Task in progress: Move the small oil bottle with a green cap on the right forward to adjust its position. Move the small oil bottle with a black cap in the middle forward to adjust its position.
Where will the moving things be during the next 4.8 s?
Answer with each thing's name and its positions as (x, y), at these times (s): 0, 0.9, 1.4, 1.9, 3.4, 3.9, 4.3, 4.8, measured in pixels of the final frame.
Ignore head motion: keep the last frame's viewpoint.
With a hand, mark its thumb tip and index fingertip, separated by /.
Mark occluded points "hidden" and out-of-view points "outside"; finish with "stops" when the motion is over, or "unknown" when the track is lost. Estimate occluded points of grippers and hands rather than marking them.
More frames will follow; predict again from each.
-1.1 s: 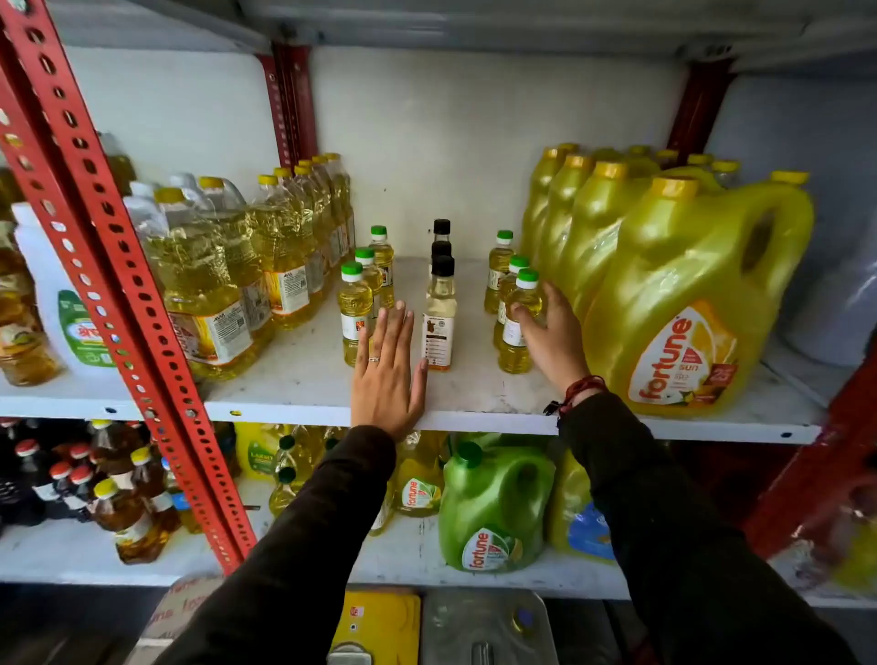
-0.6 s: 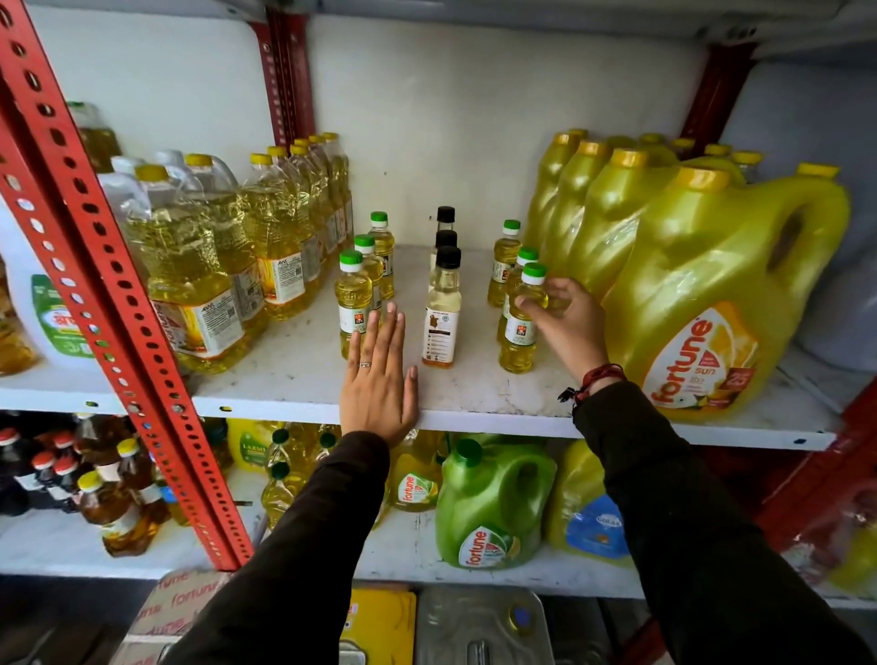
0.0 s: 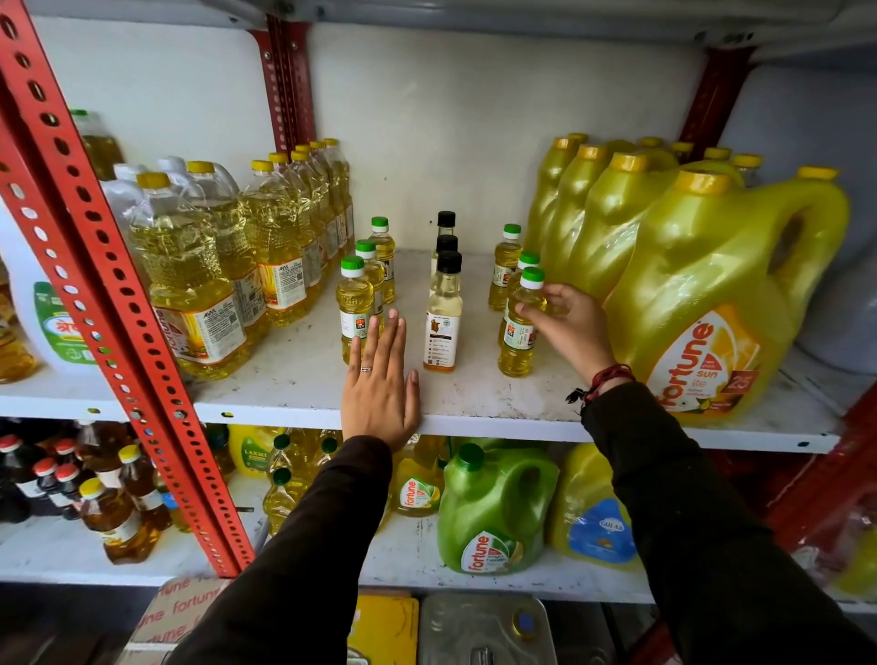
small green-capped oil bottle: (521, 325) (538, 350) (544, 360) stops
small black-capped oil bottle: (443, 315) (443, 315) (443, 315) (443, 315) (440, 318) (442, 335) (443, 349) (442, 346)
right hand: (519, 307)/(536, 290) (527, 329)/(545, 312) (532, 337)/(551, 318) (529, 337)/(562, 313) (435, 299)/(443, 300) (436, 309)/(443, 312) (437, 320)/(446, 324) (428, 320)/(449, 322)

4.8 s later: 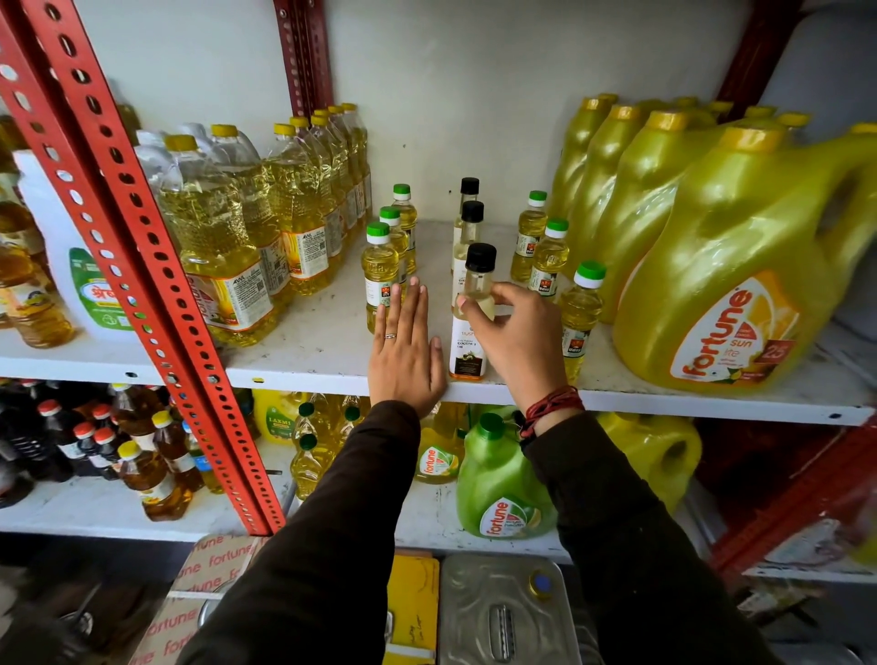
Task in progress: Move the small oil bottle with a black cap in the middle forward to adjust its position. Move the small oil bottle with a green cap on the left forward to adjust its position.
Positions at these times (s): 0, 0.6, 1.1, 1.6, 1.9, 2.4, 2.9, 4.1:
small green-capped oil bottle: (380, 278) (380, 278) (377, 285) (378, 288) (384, 288) (378, 288) (375, 299) (372, 319)
left hand: (435, 337)/(415, 288) (360, 323)/(341, 278) (314, 334)/(301, 287) stops
right hand: (459, 290)/(478, 293) (449, 207)/(489, 182) (366, 253)/(386, 238) (354, 258)/(383, 252) (367, 249)/(393, 244) (357, 263)/(379, 252) (352, 274)/(370, 262) (346, 288)/(382, 265)

